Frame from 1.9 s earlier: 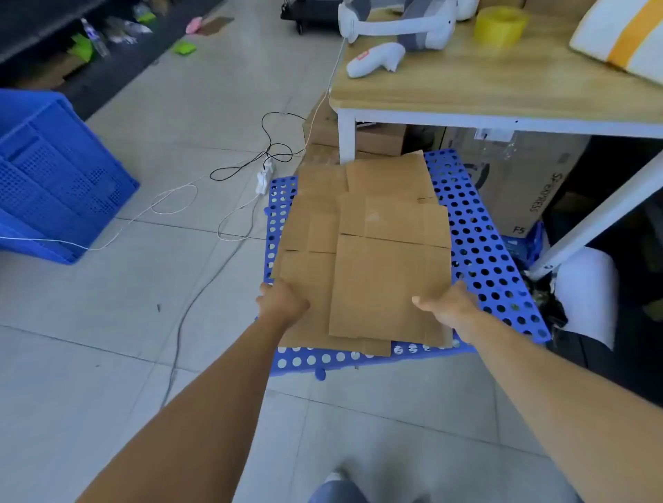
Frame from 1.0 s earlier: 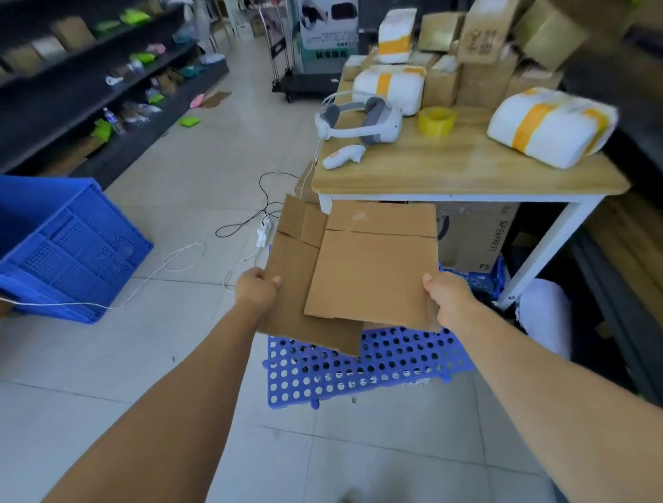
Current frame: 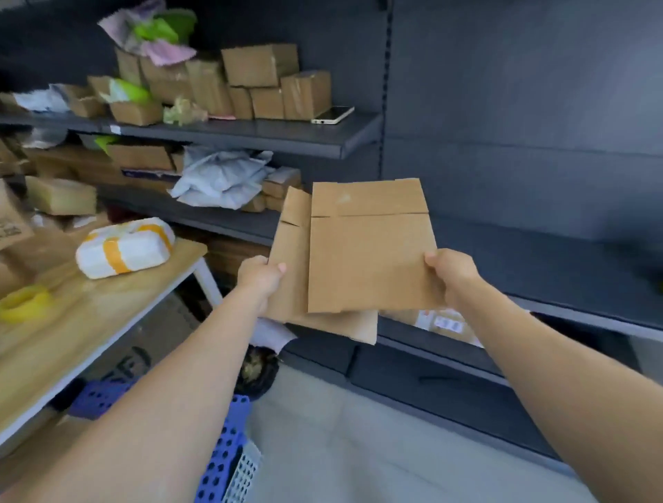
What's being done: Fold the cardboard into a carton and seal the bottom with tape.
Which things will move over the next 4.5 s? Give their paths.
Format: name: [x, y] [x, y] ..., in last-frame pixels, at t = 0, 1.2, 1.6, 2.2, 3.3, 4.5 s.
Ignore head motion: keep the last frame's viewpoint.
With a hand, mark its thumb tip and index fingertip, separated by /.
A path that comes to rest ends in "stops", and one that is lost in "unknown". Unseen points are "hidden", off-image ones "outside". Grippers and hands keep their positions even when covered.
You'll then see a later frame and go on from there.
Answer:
brown cardboard carton: [373, 247] outside outside outside outside outside
flat brown cardboard blank: [294, 270] [609, 239] [611, 251] outside outside outside
left hand: [282, 262]/[277, 266] [558, 242]/[538, 244] [561, 253]/[544, 256] [638, 265]/[625, 257] outside outside
right hand: [429, 254]/[425, 262] outside outside outside outside outside

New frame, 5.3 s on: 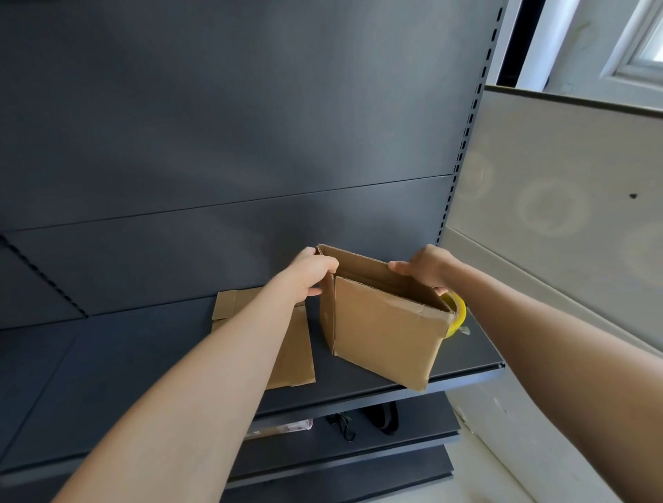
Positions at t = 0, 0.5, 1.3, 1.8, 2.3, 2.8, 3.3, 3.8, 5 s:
brown cardboard carton: [383, 322] [377, 316] [356, 311] [363, 303] [356, 305] [362, 305] [360, 302] [357, 301] [355, 308]
left hand: [335, 272]/[327, 256] [325, 276]/[323, 252] [306, 284]/[298, 250] [324, 287]/[319, 256] [308, 286]/[318, 262] [310, 287]/[329, 263] [310, 289]/[313, 246] [306, 286]/[311, 246] [327, 280]/[322, 267]
right hand: [386, 263]/[411, 277] [400, 251]/[418, 262] [377, 261]/[388, 270] [392, 239]/[408, 257] [394, 248]/[389, 260] [383, 247]/[399, 260] [385, 240]/[403, 261] [387, 235]/[401, 269] [380, 287]/[383, 288]

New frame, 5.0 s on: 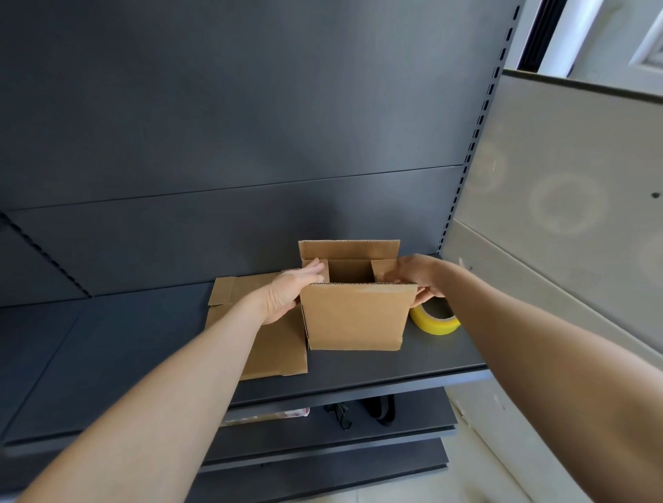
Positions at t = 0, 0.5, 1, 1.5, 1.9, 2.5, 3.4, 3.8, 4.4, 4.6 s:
brown cardboard carton: [356, 299] [358, 300] [357, 301] [356, 306] [353, 301] [345, 306] [359, 312] [362, 302] [355, 304] [353, 308]
yellow packing tape roll: [436, 314] [436, 314] [436, 314] [436, 314] [436, 314] [423, 306] [437, 244] [395, 226] [372, 242] [367, 247]
left hand: [328, 270]/[324, 257] [334, 270]/[330, 265] [331, 275]/[315, 243] [327, 274]/[330, 268] [324, 269]/[328, 262] [341, 272]/[345, 265] [356, 278]/[356, 271] [361, 271]/[362, 263] [347, 273]/[350, 265] [341, 258]/[346, 261]
right hand: [383, 278]/[386, 280] [401, 275]/[384, 262] [388, 249]/[384, 256] [392, 274]/[378, 264] [392, 262]/[397, 246] [432, 308]/[431, 308] [431, 219]/[437, 227] [407, 207]/[405, 216] [400, 216]/[397, 224] [391, 225]/[391, 229]

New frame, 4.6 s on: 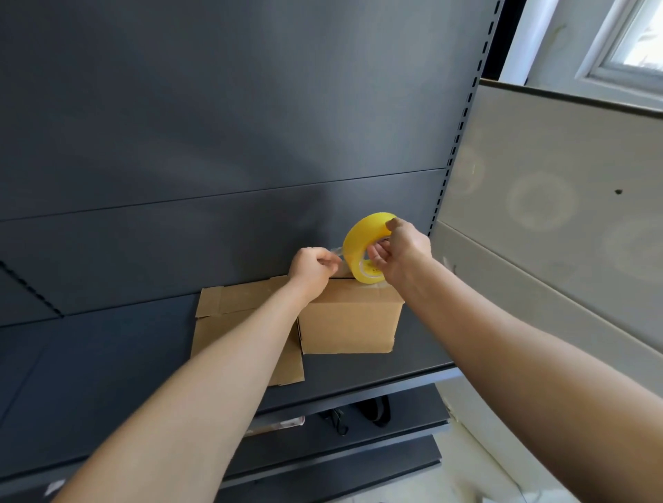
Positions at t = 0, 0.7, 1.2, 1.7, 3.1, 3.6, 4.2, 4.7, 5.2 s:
yellow packing tape roll: [371, 247] [366, 250] [361, 255] [334, 259] [361, 262] [373, 265] [361, 242] [342, 250] [329, 246]
left hand: [334, 261]/[339, 263] [339, 248]/[343, 255] [335, 260]/[334, 259] [325, 266]/[328, 265] [320, 260]/[325, 253] [332, 254]/[334, 256] [326, 261]/[330, 260] [308, 262]/[305, 258] [277, 254]/[274, 242]
right hand: [384, 225]/[383, 230] [370, 224]/[379, 218] [333, 230]/[362, 237] [320, 232]/[351, 236] [364, 259]/[378, 263] [401, 263]/[408, 267] [392, 230]/[391, 218] [380, 235]/[375, 219] [377, 234]/[365, 211]

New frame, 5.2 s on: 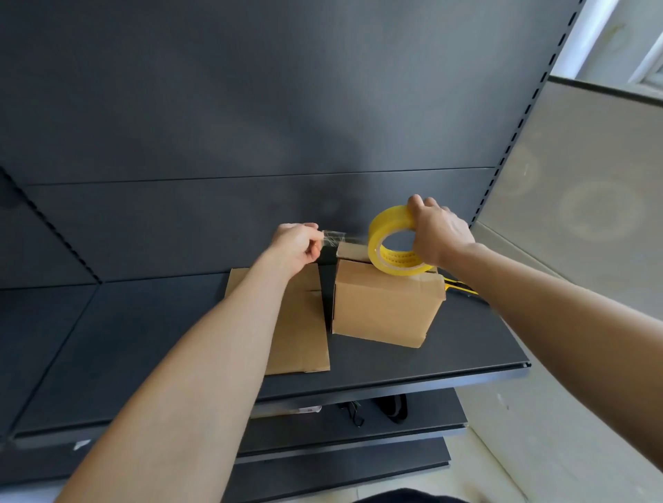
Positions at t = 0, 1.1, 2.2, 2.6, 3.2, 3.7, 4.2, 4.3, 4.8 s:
brown cardboard carton: [385, 298] [385, 298] [385, 298] [385, 298] [379, 302] [382, 305] [388, 305] [390, 304] [403, 308]
yellow packing tape roll: [401, 241] [374, 246] [373, 246] [371, 245] [372, 247] [388, 245] [429, 248] [433, 247] [455, 253]
left hand: [321, 245]/[319, 232] [298, 278]/[309, 272] [314, 278]/[330, 275] [315, 286]/[322, 287] [338, 251]/[346, 258] [332, 260]/[348, 246] [357, 251]/[366, 246] [367, 245]/[371, 248] [375, 247]/[373, 243]
right hand: [426, 233]/[415, 209] [386, 228]/[375, 207] [379, 230]/[372, 207] [377, 229]/[370, 205] [379, 233]/[369, 210] [405, 232]/[378, 210] [434, 232]/[399, 211] [439, 232]/[403, 209] [463, 252]/[437, 224]

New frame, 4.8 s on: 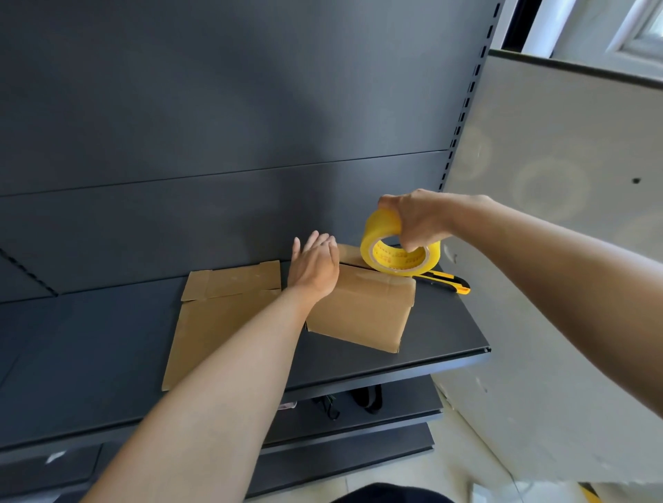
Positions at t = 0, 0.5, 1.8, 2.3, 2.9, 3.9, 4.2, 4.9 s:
brown cardboard carton: [360, 301] [356, 295] [376, 305] [377, 308] [378, 305] [348, 284] [346, 282] [338, 262]
yellow packing tape roll: [400, 243] [447, 262] [481, 306] [484, 315] [469, 318] [422, 329] [420, 329] [387, 329]
left hand: [325, 241]/[327, 236] [321, 242]/[323, 232] [368, 250]/[355, 241] [361, 253]/[352, 241] [373, 253]/[360, 253] [406, 281]/[365, 238] [396, 279]/[365, 238] [381, 282]/[361, 246]
right hand: [406, 241]/[382, 213] [450, 255]/[429, 235] [475, 293]/[451, 280] [481, 297]/[453, 284] [459, 299]/[436, 279] [415, 333]/[413, 314] [397, 322]/[408, 310] [380, 320]/[380, 317]

